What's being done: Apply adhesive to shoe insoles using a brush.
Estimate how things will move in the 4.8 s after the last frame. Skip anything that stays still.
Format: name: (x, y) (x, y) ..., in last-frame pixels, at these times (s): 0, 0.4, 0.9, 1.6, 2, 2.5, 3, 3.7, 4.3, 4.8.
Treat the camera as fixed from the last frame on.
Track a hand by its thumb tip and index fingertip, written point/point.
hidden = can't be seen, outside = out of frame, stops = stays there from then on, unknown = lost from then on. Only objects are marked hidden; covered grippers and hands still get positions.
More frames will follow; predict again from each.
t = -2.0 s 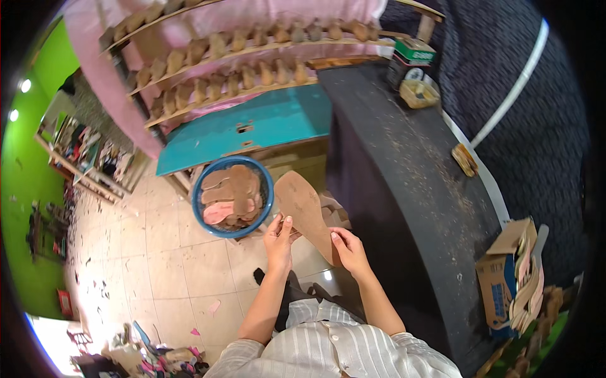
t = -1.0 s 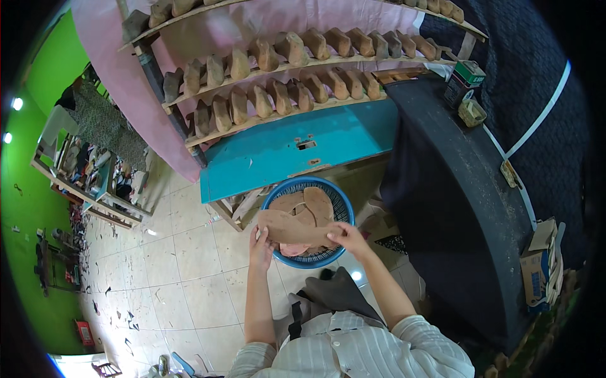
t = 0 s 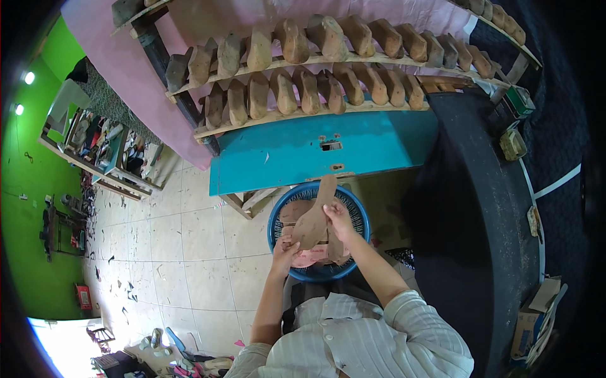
brown insole: (315, 216) (308, 227) (311, 231) (313, 230) (313, 230) (313, 230) (313, 230) hidden hidden hidden
pink insole with red lettering: hidden hidden hidden hidden hidden hidden hidden (548, 316) (553, 309) (527, 230)
left hand: (299, 243)/(291, 235) (303, 255)/(296, 250) (309, 260)/(297, 246) (297, 252)/(294, 247) (294, 246)/(292, 242) (341, 263)/(339, 261) (453, 293)/(451, 289) (493, 298)/(493, 295) (510, 263)/(509, 261) (522, 205)/(527, 220)
right hand: (324, 207)/(323, 202) (313, 236)/(319, 222) (320, 239)/(322, 227) (329, 231)/(334, 232) (350, 247)/(353, 246) (391, 308)/(394, 308) (468, 332)/(468, 333) (539, 323)/(544, 320) (545, 319)/(551, 319) (519, 254)/(528, 246)

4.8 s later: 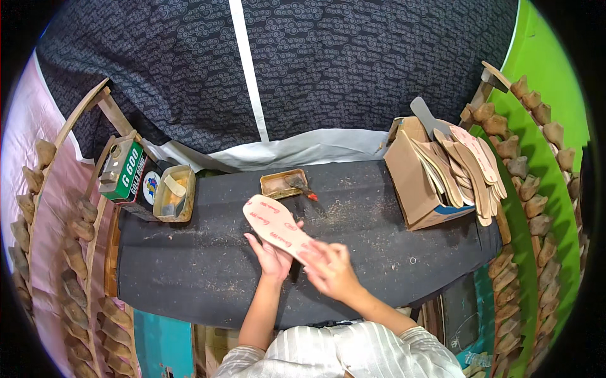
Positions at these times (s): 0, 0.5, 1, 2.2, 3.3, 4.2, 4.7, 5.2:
pink insole with red lettering: (282, 232) (278, 236) (285, 237) stops
glue brush with red-tipped handle: (305, 189) (305, 189) (303, 184) (291, 224) (299, 235) (297, 229) (299, 224) (308, 230)
left hand: (242, 235)/(273, 211) (245, 226)/(276, 210) (254, 225)/(289, 212) (254, 234)/(283, 214) (256, 229)/(287, 218) (256, 234)/(291, 220) (258, 232)/(291, 218) (255, 230)/(287, 214)
right hand: (308, 271)/(302, 253) (319, 215)/(327, 185) (307, 198)/(306, 184) (297, 240)/(293, 222) (309, 247)/(301, 231) (314, 247)/(302, 229) (311, 238)/(301, 226) (313, 240)/(309, 227)

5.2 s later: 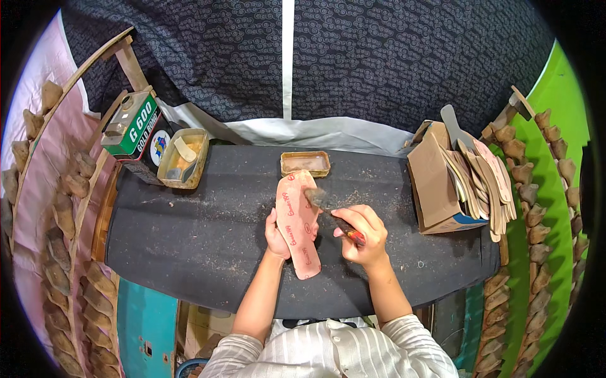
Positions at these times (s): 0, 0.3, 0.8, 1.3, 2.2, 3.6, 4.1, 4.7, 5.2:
pink insole with red lettering: (297, 224) (296, 223) (291, 221) (285, 216) (286, 217) (289, 214) (289, 216) (284, 215) (281, 214)
glue brush with red-tipped handle: (333, 215) (329, 219) (329, 229) (321, 166) (303, 217) (299, 238) (300, 234) (298, 244) (300, 248)
left hand: (270, 208)/(306, 196) (269, 210)/(305, 198) (262, 205)/(295, 193) (258, 206)/(288, 188) (256, 205)/(289, 187) (261, 202)/(303, 190) (261, 205)/(298, 192) (257, 205)/(293, 190) (255, 207)/(289, 189)
right hand: (336, 228)/(336, 212) (333, 233)/(333, 217) (342, 240)/(333, 225) (329, 171)/(324, 163) (313, 230)/(307, 213) (314, 256)/(302, 237) (315, 253)/(303, 235) (316, 260)/(302, 246) (317, 266)/(301, 252)

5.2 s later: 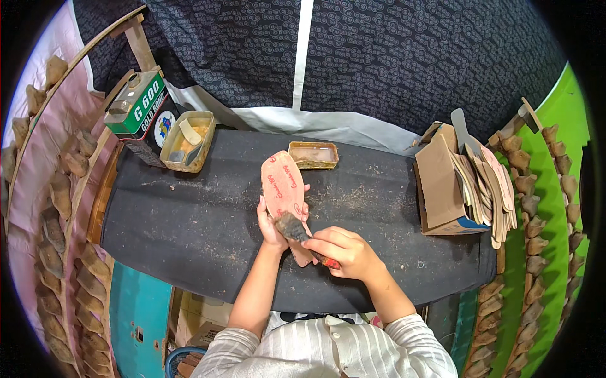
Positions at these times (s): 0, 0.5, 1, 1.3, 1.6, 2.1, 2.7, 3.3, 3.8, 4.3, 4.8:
pink insole with red lettering: (286, 204) (288, 205) (284, 202) (283, 202) (275, 199) (290, 197) (289, 197) (282, 196) (295, 199) stops
glue brush with red-tipped handle: (305, 240) (309, 244) (317, 254) (311, 242) (320, 257) (335, 158) (338, 161) (315, 251) (316, 224) (326, 215) (328, 221)
left hand: (260, 195)/(295, 179) (261, 193)/(296, 180) (256, 192)/(287, 174) (254, 192)/(288, 175) (244, 192)/(274, 172) (264, 191)/(298, 183) (261, 192)/(299, 183) (254, 192)/(290, 179) (267, 192)/(303, 183) (267, 195)/(304, 187) (264, 193)/(302, 181)
right hand: (320, 259)/(306, 244) (322, 261)/(310, 246) (329, 265)/(317, 252) (324, 261)/(314, 247) (335, 268)/(323, 259) (342, 167)/(337, 156) (346, 176)/(341, 160) (325, 265)/(318, 250) (330, 245)/(320, 227) (335, 234)/(332, 217) (342, 246)/(332, 225)

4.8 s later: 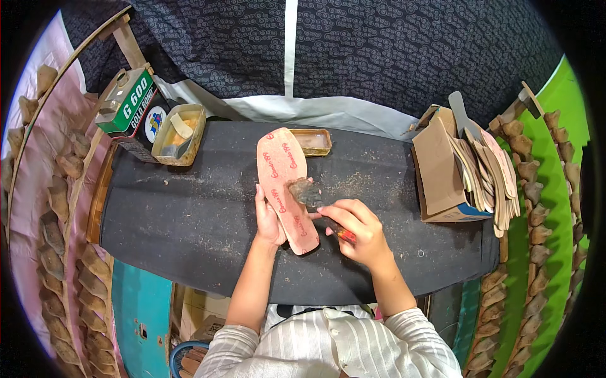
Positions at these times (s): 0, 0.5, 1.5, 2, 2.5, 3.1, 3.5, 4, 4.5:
pink insole with red lettering: (287, 190) (279, 189) (267, 176) (260, 175) (252, 177) (248, 177) (254, 175) stops
glue brush with red-tipped handle: (320, 210) (325, 238) (325, 146) (289, 232) (305, 253) (304, 254) (296, 236) (306, 235) (312, 234)
left hand: (255, 183)/(295, 169) (248, 183)/(289, 169) (245, 182)/(270, 163) (241, 184)/(270, 166) (233, 186)/(257, 165) (229, 186)/(252, 165) (233, 185)/(260, 164) stops
right hand: (336, 235)/(324, 213) (339, 252)/(328, 236) (333, 157)/(325, 143) (302, 249)/(293, 234) (321, 269)/(309, 256) (317, 271)/(309, 258) (310, 256)/(302, 243) (318, 257)/(310, 243) (325, 253)/(318, 237)

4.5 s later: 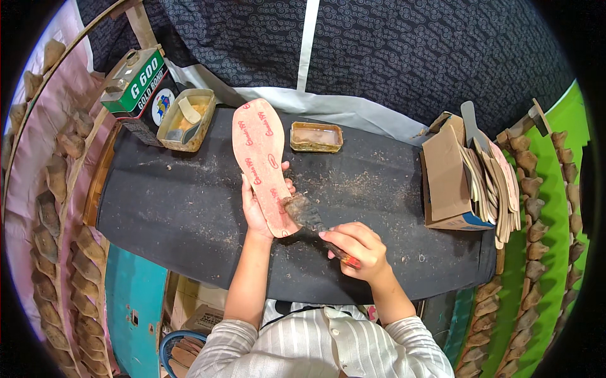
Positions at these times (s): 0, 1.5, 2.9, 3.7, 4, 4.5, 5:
pink insole with red lettering: (264, 166) (255, 169) (253, 169) (253, 168) (252, 169) (254, 168) (294, 171)
glue brush with red-tipped handle: (320, 232) (320, 246) (325, 240) (319, 239) (315, 238) (320, 244) (325, 209)
left hand: (241, 175)/(271, 156) (234, 177)/(260, 157) (232, 177)/(258, 157) (233, 176)/(259, 158) (234, 176)/(260, 157) (233, 177)/(259, 157) (266, 178)/(296, 167)
right hand: (330, 251)/(326, 235) (330, 261)/(325, 246) (339, 251)/(330, 238) (335, 251)/(324, 238) (334, 250)/(323, 236) (338, 253)/(324, 241) (332, 230)/(330, 214)

